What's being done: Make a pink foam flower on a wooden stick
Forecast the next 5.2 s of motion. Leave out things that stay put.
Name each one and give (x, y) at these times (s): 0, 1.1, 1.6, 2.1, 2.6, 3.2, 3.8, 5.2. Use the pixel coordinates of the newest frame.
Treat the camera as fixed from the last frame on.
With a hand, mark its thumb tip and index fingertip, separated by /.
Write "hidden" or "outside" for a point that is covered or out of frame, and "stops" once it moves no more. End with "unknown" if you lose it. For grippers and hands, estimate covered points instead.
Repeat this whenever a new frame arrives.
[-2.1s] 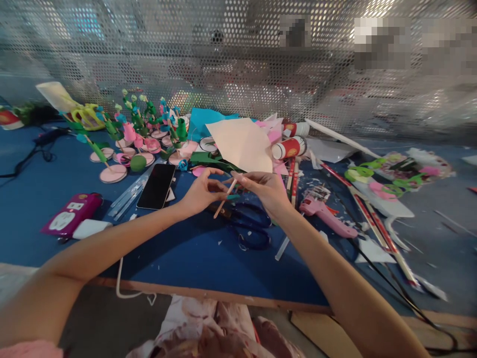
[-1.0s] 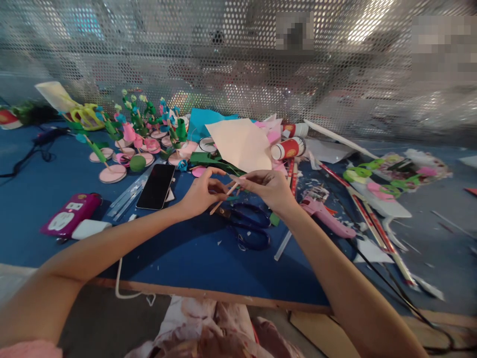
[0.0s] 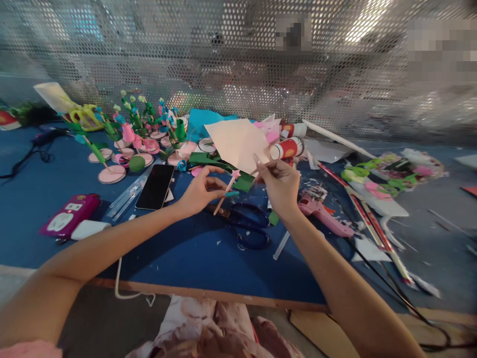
wooden stick with pink foam tip: (225, 194) (226, 195) (225, 195) (225, 194) (239, 187) (245, 184) (237, 194) (222, 200)
long pink foam strip: (278, 170) (278, 170) (278, 170) (278, 170) (278, 170) (278, 170) (278, 170) (272, 193)
right hand: (254, 162)/(257, 174) (232, 182)/(233, 182) (231, 182)/(234, 183) (228, 185)/(229, 177) (242, 171)/(243, 170) (252, 163)/(253, 166) (236, 174)/(239, 178) (250, 178)/(259, 187)

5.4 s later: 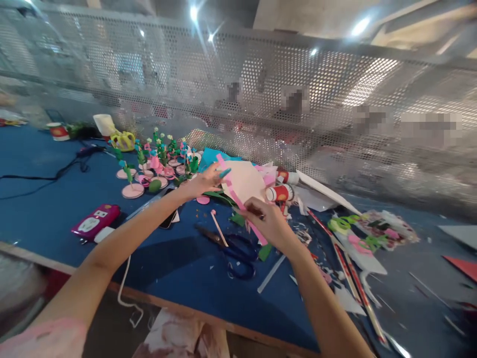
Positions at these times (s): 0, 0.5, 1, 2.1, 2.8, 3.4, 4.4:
long pink foam strip: (240, 203) (231, 190) (240, 181) (216, 188) (231, 195) (224, 136) (220, 139)
left hand: (227, 179)/(230, 169) (218, 163)/(211, 160) (193, 164)/(202, 170) (225, 175)/(216, 163) (232, 193)/(223, 185) (239, 189)/(232, 188) (214, 178)/(212, 158)
right hand: (237, 211)/(249, 218) (239, 214)/(243, 216) (241, 203)/(245, 205) (240, 194)/(237, 190) (247, 186)/(239, 187) (228, 196)/(224, 198) (226, 200)/(226, 195)

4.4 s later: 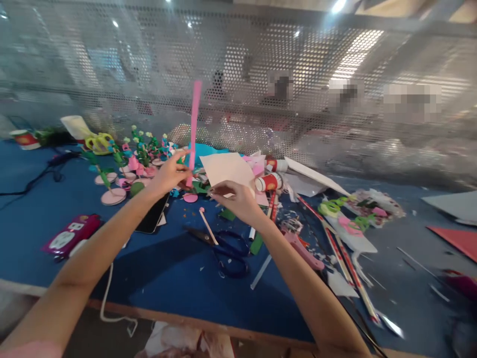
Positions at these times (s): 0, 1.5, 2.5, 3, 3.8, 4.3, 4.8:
long pink foam strip: (194, 132) (208, 169) (191, 194) (180, 236) (200, 252) (203, 244) (206, 265)
right hand: (208, 197)/(209, 192) (212, 205)/(212, 189) (218, 193)/(225, 166) (247, 171)/(225, 168) (251, 170)/(223, 173) (249, 172)/(224, 170) (246, 176)/(221, 173)

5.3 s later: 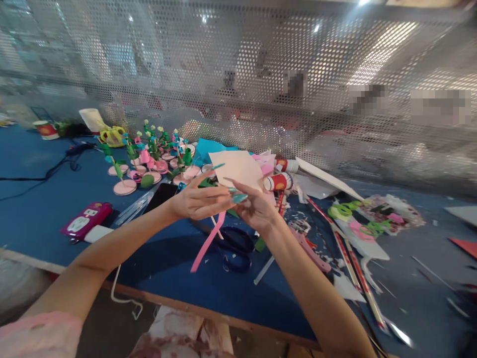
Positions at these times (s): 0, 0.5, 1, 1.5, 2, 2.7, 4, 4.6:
long pink foam strip: (209, 240) (194, 217) (195, 186) (196, 155) (205, 192) (209, 238) hidden (226, 211)
left hand: (221, 202)/(229, 210) (220, 195)/(236, 201) (223, 173)/(228, 191) (225, 177)/(220, 184) (224, 183)/(228, 186) (232, 204)/(239, 206) (228, 194)/(252, 182) (230, 203)/(248, 177)
right hand: (232, 181)/(230, 177) (228, 187)/(229, 176) (230, 187)/(259, 148) (238, 189)/(237, 160) unknown

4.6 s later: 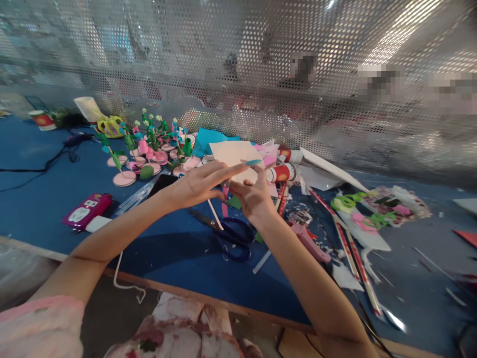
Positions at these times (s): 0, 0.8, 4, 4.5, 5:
left hand: (230, 193)/(249, 166) (230, 196)/(245, 164) (225, 188)/(250, 172) (224, 185)/(253, 171) (224, 184)/(249, 175)
right hand: (227, 182)/(248, 165) (231, 179)/(245, 165) (221, 184)/(228, 179) unknown

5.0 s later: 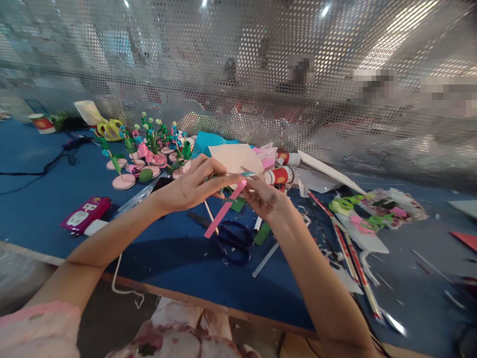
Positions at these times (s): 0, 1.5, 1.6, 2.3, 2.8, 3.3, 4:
long pink foam strip: (224, 210) (233, 183) (232, 183) (245, 177) (220, 172) (203, 155) (222, 214)
left hand: (223, 187)/(247, 178) (225, 183)/(224, 190) (224, 183)/(225, 190) (213, 161)/(201, 180) (224, 178)/(220, 180) (216, 161)/(211, 168) (226, 194)/(233, 197)

